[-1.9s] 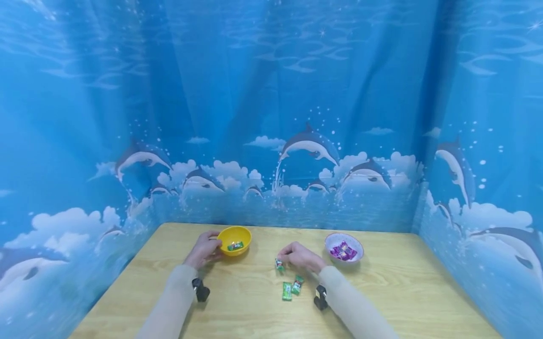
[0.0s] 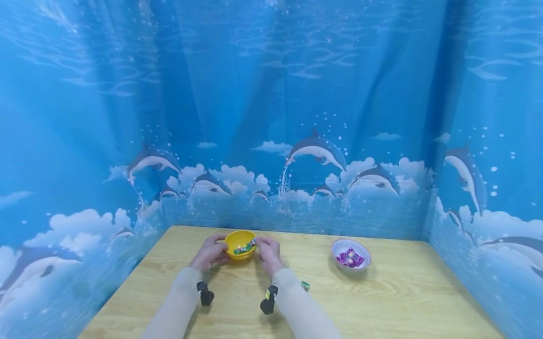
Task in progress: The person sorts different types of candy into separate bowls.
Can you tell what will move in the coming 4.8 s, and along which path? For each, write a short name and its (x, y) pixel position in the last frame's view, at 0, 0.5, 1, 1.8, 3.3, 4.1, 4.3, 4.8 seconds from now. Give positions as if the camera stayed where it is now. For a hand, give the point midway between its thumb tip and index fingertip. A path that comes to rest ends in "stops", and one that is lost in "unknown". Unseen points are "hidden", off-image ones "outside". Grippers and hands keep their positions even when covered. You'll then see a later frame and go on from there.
green and white wrapped candy: (305, 286) (305, 286) (305, 286) (305, 286) (301, 291) (301, 283) (298, 278) (287, 265)
right hand: (255, 239) (254, 240) (262, 245) (287, 260) (302, 290) (301, 282) (298, 277) (288, 266)

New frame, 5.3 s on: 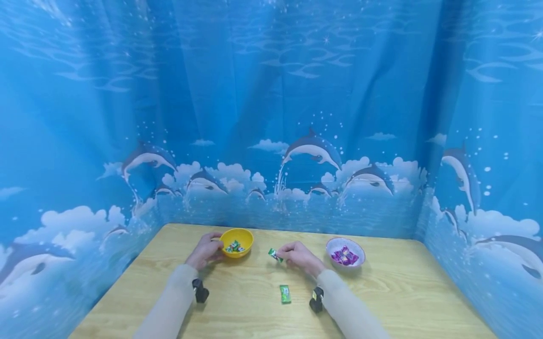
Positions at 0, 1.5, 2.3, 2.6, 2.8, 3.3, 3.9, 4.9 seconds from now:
green and white wrapped candy: (276, 256) (250, 241) hidden hidden hidden hidden hidden hidden
right hand: (275, 256) (249, 243) (254, 241) (254, 241) (256, 244) (271, 252) (281, 265) (282, 291)

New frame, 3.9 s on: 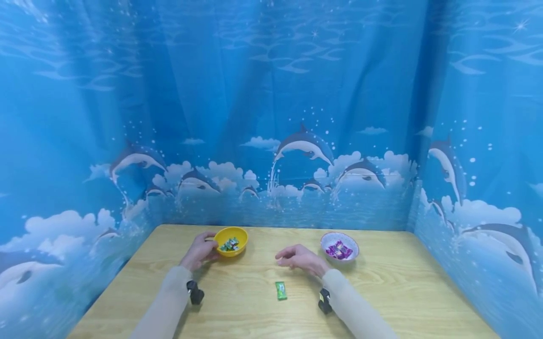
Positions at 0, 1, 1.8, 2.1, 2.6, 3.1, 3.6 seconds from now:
green wrapped candy: (281, 291) (281, 291) (278, 286) (271, 277) (255, 258) (245, 245) (240, 242)
right hand: (277, 262) (278, 288) (277, 282) (272, 273) (257, 256) (247, 243) (242, 241)

